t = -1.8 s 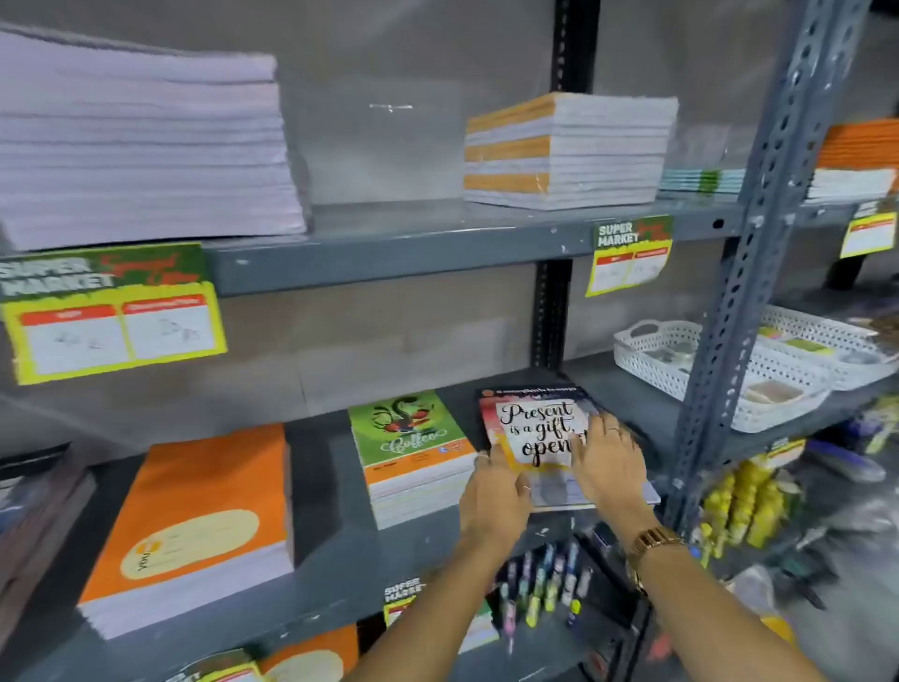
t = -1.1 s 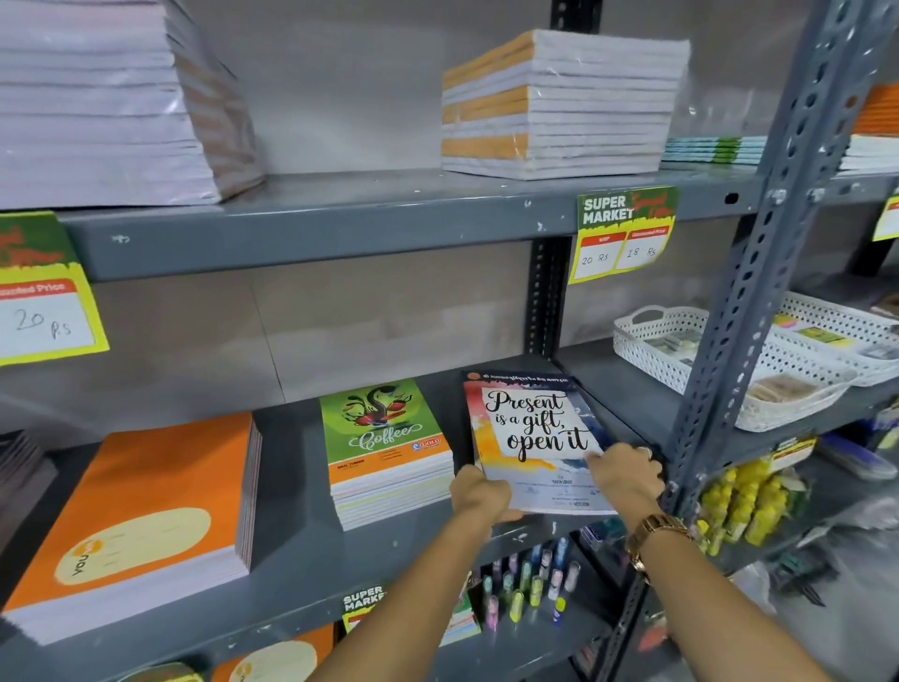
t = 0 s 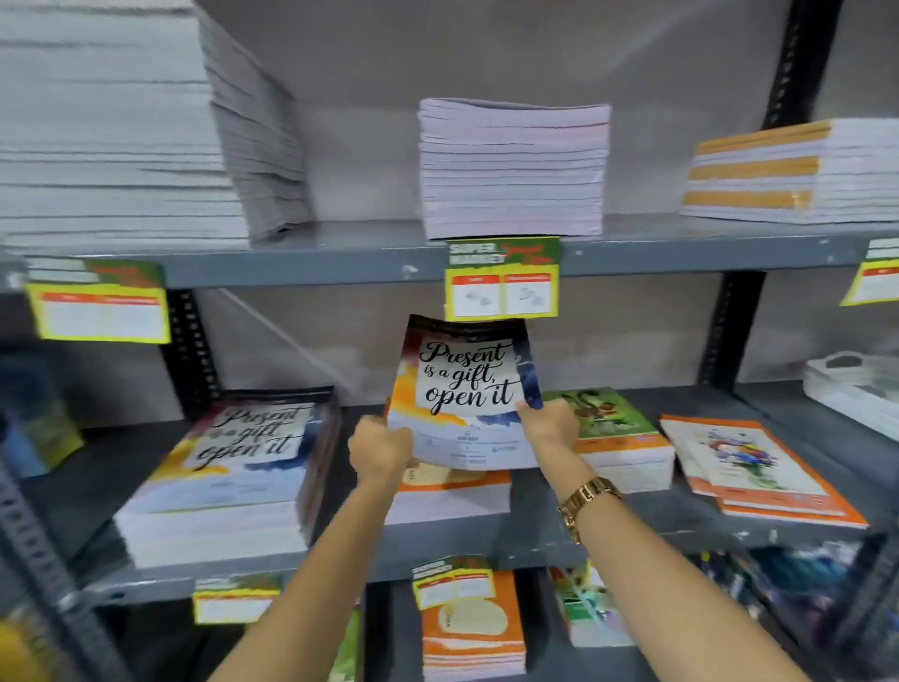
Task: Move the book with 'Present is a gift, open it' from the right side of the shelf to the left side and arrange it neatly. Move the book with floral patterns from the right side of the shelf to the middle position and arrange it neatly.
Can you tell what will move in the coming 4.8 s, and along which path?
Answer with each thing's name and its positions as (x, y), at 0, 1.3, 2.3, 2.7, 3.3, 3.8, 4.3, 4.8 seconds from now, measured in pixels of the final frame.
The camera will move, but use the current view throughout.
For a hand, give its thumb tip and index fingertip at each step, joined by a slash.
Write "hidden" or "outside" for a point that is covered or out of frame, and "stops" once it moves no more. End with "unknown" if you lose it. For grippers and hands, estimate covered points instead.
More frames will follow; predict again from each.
'Present is a gift, open it' book: (465, 391) (166, 439) (415, 398) stops
floral cover notebook: (744, 457) (744, 457) (732, 462) (734, 460) (677, 377) (588, 417) stops
floral cover notebook: (688, 457) (688, 457) (688, 457) (688, 457) (688, 457) (688, 457) (724, 447) (731, 454)
left hand: (395, 435)/(398, 435) (261, 438)/(270, 426) (676, 473)/(677, 469) (706, 526)/(686, 486) (666, 528)/(658, 493) (634, 540)/(623, 498) (665, 526)/(654, 494) (687, 530)/(675, 488)
right hand: (520, 400)/(531, 414) (368, 417)/(372, 398) (745, 480)/(823, 485) (767, 487)/(816, 491) (749, 392)/(747, 395) (637, 416)/(651, 425) (719, 458)/(745, 460) (729, 468)/(804, 481)

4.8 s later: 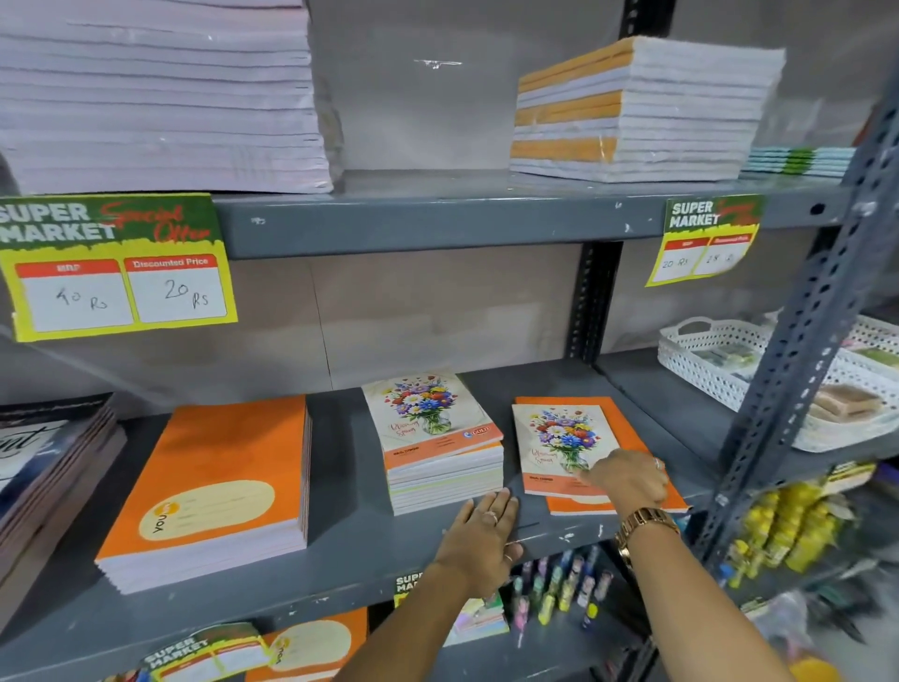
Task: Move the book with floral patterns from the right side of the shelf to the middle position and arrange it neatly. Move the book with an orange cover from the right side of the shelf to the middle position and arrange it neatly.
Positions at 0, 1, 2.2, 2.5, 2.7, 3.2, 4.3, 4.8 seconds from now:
floral cover notebook: (567, 447) (417, 414) (425, 410) stops
orange notebook: (629, 444) (629, 444) (600, 452) (605, 450) (616, 433) (560, 365) (171, 466) (175, 466)
left hand: (516, 539)/(512, 490) (460, 571)/(465, 520) (553, 511)/(531, 487) (552, 512)/(549, 495) (561, 505)/(569, 507) (494, 424)/(500, 428) (113, 513)/(107, 525) (149, 512)/(151, 479)
right hand: (566, 462)/(639, 468) (469, 409)/(478, 408) (598, 482)/(675, 478) (653, 485)/(667, 484) (665, 435)/(669, 428) (613, 362)/(604, 364) (261, 475)/(287, 478) (234, 487)/(254, 460)

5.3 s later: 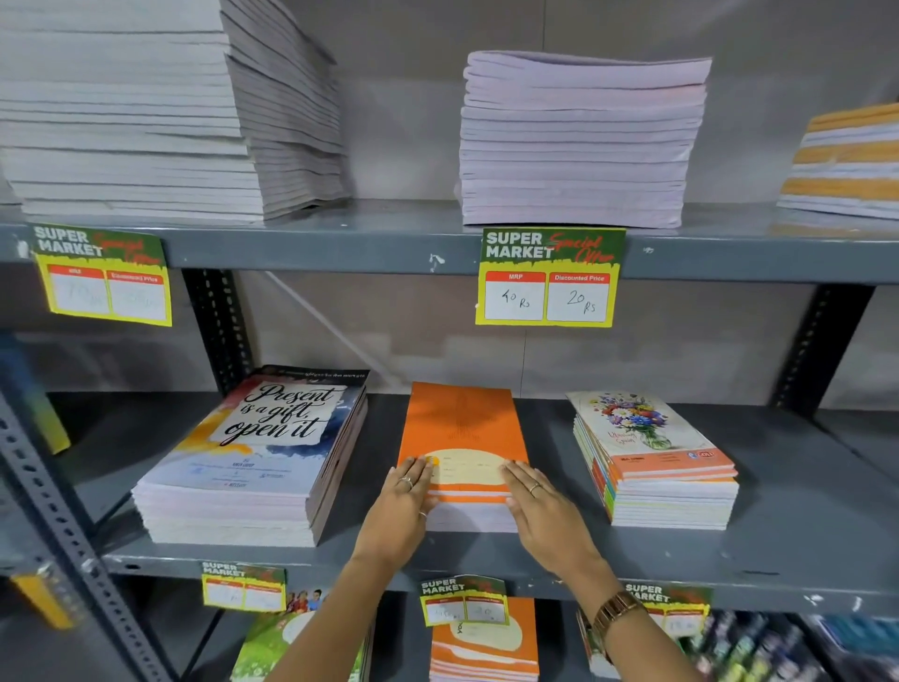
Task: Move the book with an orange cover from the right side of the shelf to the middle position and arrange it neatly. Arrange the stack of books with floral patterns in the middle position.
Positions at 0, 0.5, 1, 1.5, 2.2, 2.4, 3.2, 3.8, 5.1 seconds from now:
floral cover notebook: (645, 430) (645, 430) (645, 430) (645, 430) (648, 432) (649, 432) (658, 433) (661, 433) (667, 435)
left hand: (433, 493)/(429, 453) (427, 493)/(428, 455) (427, 500)/(429, 460) (501, 486)/(481, 447) (641, 482)/(617, 444) (630, 491)/(618, 442) (620, 501)/(616, 446) (626, 486)/(615, 440) (623, 490)/(617, 458)
right hand: (508, 492)/(502, 469) (508, 504)/(504, 496) (513, 511)/(504, 477) (603, 465)/(598, 459) (724, 476)/(721, 448) (723, 480)/(720, 450) (728, 491)/(729, 463) (725, 479)/(713, 451) (737, 492)/(706, 452)

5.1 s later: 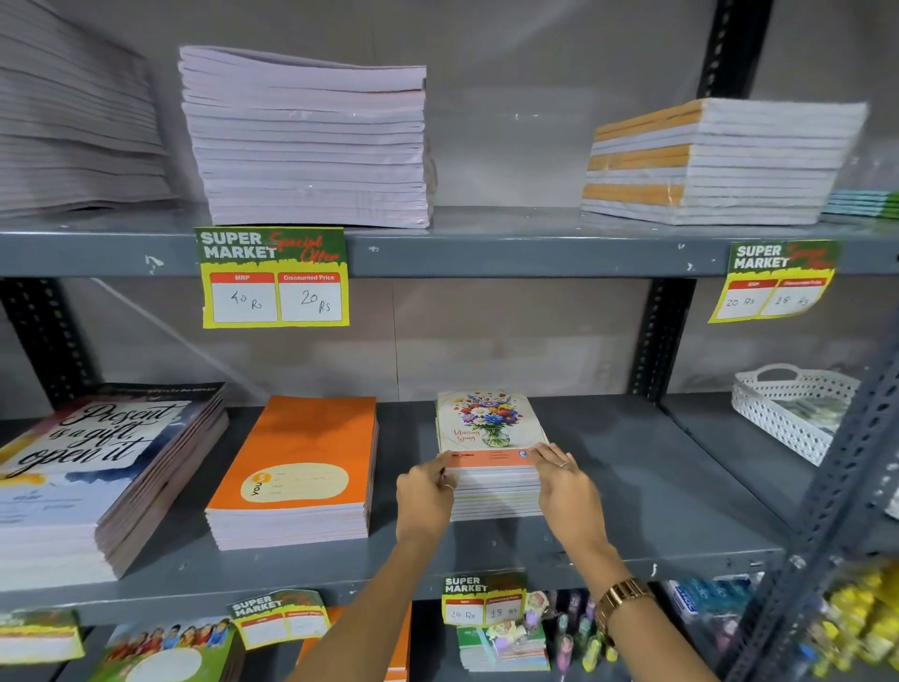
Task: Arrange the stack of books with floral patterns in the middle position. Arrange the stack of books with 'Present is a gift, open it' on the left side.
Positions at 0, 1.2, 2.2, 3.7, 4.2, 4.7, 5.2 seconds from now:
left hand: (448, 484)/(448, 453) (461, 501)/(431, 444) (463, 516)/(447, 450) (30, 503)/(20, 460) outside outside outside
right hand: (555, 476)/(533, 441) (544, 473)/(552, 443) (551, 460)/(551, 449) (96, 484)/(122, 436) outside/(58, 478) (37, 518)/(62, 473) (31, 548)/(65, 527)

